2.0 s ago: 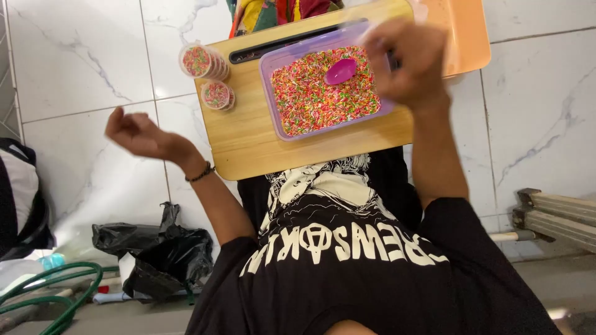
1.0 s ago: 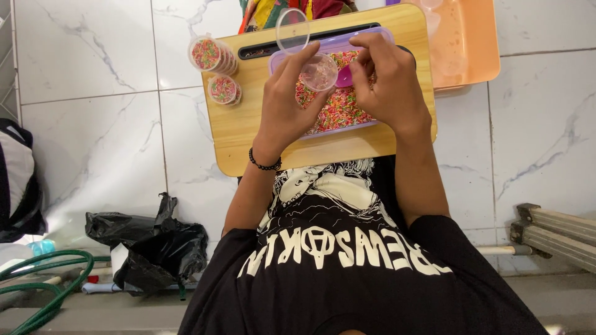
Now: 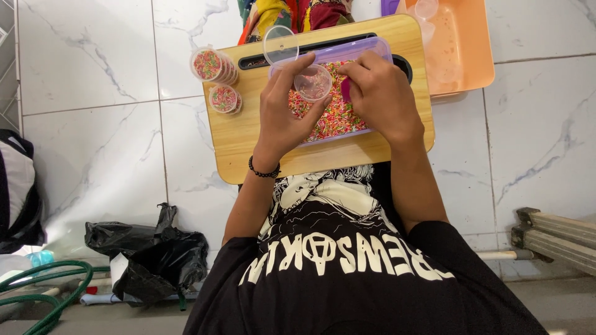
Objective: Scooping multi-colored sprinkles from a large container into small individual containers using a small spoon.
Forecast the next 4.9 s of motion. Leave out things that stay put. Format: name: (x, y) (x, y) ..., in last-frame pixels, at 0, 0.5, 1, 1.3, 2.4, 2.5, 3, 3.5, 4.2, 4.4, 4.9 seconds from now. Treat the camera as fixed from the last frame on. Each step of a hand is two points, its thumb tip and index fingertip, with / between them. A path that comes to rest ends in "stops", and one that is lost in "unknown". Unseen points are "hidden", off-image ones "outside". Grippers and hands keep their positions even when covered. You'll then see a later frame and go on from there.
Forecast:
small clear plastic cup with hinged lid: (313, 83) (312, 82) (323, 95) (325, 97) (312, 84) (312, 84) (320, 93) (319, 91) (312, 86) (312, 86) (322, 98)
small magenta plastic spoon: (346, 89) (346, 87) (351, 75) (354, 75) (342, 92) (345, 89) (358, 70) (350, 72) (340, 85) (346, 78) (355, 66)
left hand: (329, 95)/(312, 56) (328, 93)/(310, 57) (337, 104)/(327, 74) (339, 108)/(330, 79) (329, 95)/(311, 65) (330, 95)/(312, 65) (336, 104)/(320, 77) (337, 101)/(320, 74) (332, 96)/(311, 71) (333, 96)/(312, 71) (336, 109)/(324, 82)
right hand: (356, 79)/(341, 70) (348, 74)/(351, 76) (361, 60)/(366, 65) (365, 60)/(371, 65) (345, 81)/(351, 80) (348, 74)/(354, 77) (373, 58)/(379, 67) (359, 59)/(364, 67) (344, 72)/(350, 75) (355, 63)/(359, 68) (369, 53)/(374, 60)

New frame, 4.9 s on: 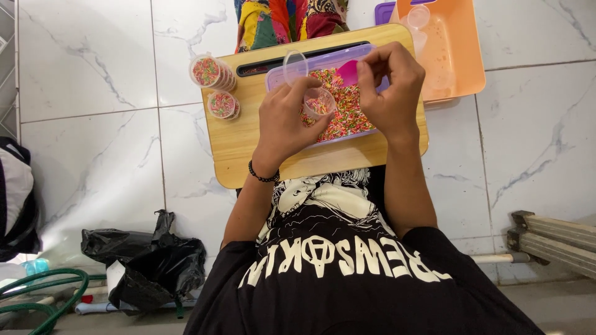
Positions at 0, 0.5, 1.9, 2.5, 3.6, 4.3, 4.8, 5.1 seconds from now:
small clear plastic cup with hinged lid: (319, 102) (305, 88) (306, 89) (309, 91) (320, 103) (304, 89) (304, 89) (313, 96)
small magenta plastic spoon: (349, 72) (332, 101) (333, 101) (343, 84) (346, 81) (333, 98) (342, 85) (353, 72)
left hand: (331, 113)/(319, 87) (322, 100)/(305, 70) (323, 99)/(305, 69) (327, 101)/(310, 75) (334, 116)/(324, 89) (322, 98)/(305, 71) (319, 100)/(305, 71) (327, 106)/(314, 79)
right hand: (363, 60)/(367, 66) (333, 93)/(338, 94) (336, 92)/(339, 93) (351, 71)/(355, 75) (358, 67)/(364, 75) (333, 95)/(337, 93) (349, 69)/(355, 73) (368, 58)/(370, 66)

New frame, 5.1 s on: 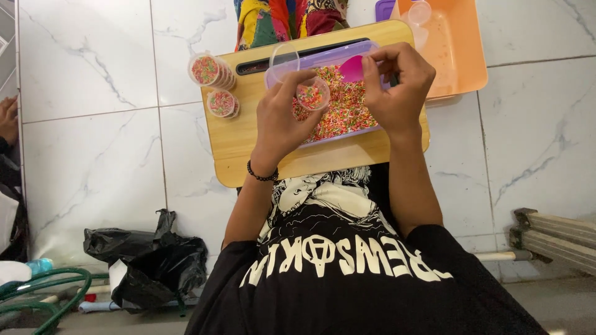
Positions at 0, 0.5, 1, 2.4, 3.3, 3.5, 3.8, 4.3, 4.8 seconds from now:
small magenta plastic spoon: (353, 69) (335, 97) (341, 87) (337, 95) (341, 80) (336, 99) (338, 92) (348, 73) (338, 99)
left hand: (327, 104)/(314, 76) (326, 102)/(314, 72) (326, 102)/(314, 73) (325, 101)/(312, 71) (328, 104)/(314, 77) (328, 107)/(316, 72) (327, 109)/(316, 74) (329, 123)/(324, 86) (327, 116)/(320, 81)
right hand: (368, 55)/(370, 63) (337, 87)/(342, 88) (344, 73)/(350, 76) (338, 82)/(344, 85) (346, 67)/(352, 73) (336, 88)/(339, 88) (339, 79)/(343, 82) (358, 59)/(364, 66) (335, 87)/(339, 90)

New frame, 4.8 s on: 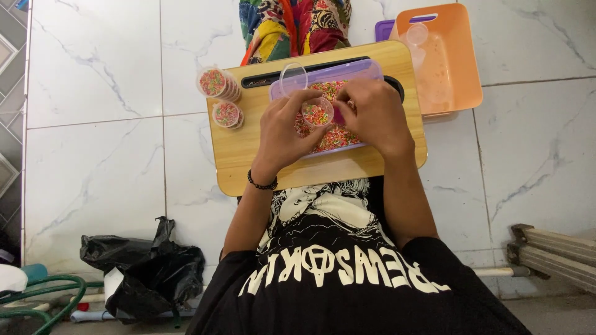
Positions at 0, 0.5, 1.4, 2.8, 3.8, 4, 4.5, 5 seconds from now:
small magenta plastic spoon: (339, 112) (342, 103) (344, 93) (345, 89) (341, 95) (346, 92) (342, 93) (329, 104)
left hand: (328, 127)/(322, 94) (328, 128)/(321, 95) (330, 126)/(320, 92) (325, 128)/(318, 92) (325, 121)/(315, 87) (325, 122)/(314, 88) (328, 126)/(323, 101) (321, 116)/(311, 88)
right hand: (336, 101)/(339, 103) (344, 90)/(346, 92) (351, 80)/(356, 87) (355, 80)/(359, 85) (348, 81)/(354, 87) (355, 77)/(359, 85) (351, 81)/(359, 88) (326, 96)/(333, 93)

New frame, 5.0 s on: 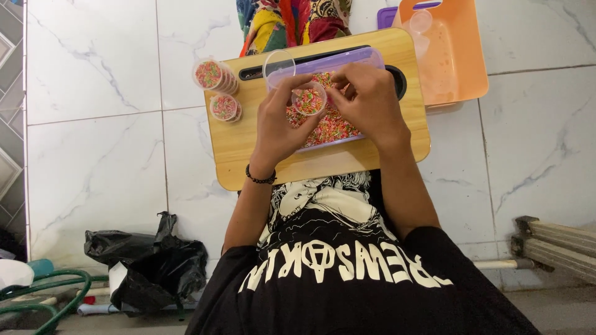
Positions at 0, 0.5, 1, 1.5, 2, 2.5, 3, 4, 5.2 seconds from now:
small clear plastic cup with hinged lid: (308, 99) (310, 100) (310, 101) (318, 111) (311, 100) (311, 100) (311, 101) (314, 105) (310, 102)
small magenta plastic spoon: (331, 97) (336, 93) (342, 89) (342, 87) (334, 95) (337, 94) (348, 80) hidden (338, 86)
left hand: (322, 109)/(312, 80) (324, 114)/(313, 78) (326, 113)/(313, 84) (332, 121)/(324, 94) (328, 111)/(314, 84) (328, 110)/(315, 83) (329, 110)/(314, 84) (327, 120)/(319, 84) (326, 114)/(313, 81)
right hand: (327, 88)/(334, 85) (332, 97)/(331, 99) (347, 71)/(351, 79) (350, 70)/(355, 81) (333, 84)/(344, 89) (335, 79)/(344, 86) (357, 64)/(360, 72) (329, 99)/(333, 100) (342, 70)/(348, 77)

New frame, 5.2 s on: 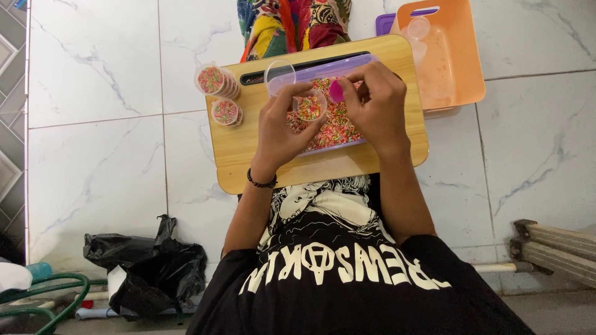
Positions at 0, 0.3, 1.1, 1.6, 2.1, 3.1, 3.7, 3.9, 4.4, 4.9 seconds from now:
small clear plastic cup with hinged lid: (309, 105) (311, 106) (312, 107) (310, 105) (311, 107) (315, 111) (313, 110) (314, 111) (314, 112) (315, 120)
small magenta plastic spoon: (337, 90) (340, 88) (349, 80) (335, 96) (332, 110) (344, 86) (336, 99) (337, 101) (339, 105) (341, 109)
left hand: (325, 117)/(313, 85) (326, 119)/(314, 86) (328, 118)/(315, 92) (326, 121)/(314, 87) (327, 122)/(315, 88) (329, 127)/(321, 94) (327, 127)/(319, 93) (328, 128)/(319, 93) (329, 128)/(320, 94) (330, 137)/(321, 104)
right hand: (341, 74)/(347, 81) (328, 106)/(330, 107) (362, 66)/(366, 77) (338, 79)/(343, 85) (330, 96)/(332, 100) (353, 71)/(361, 84) (337, 87)/(343, 91) (332, 94)/(340, 98) (331, 103)/(335, 106) (341, 91)/(351, 99)

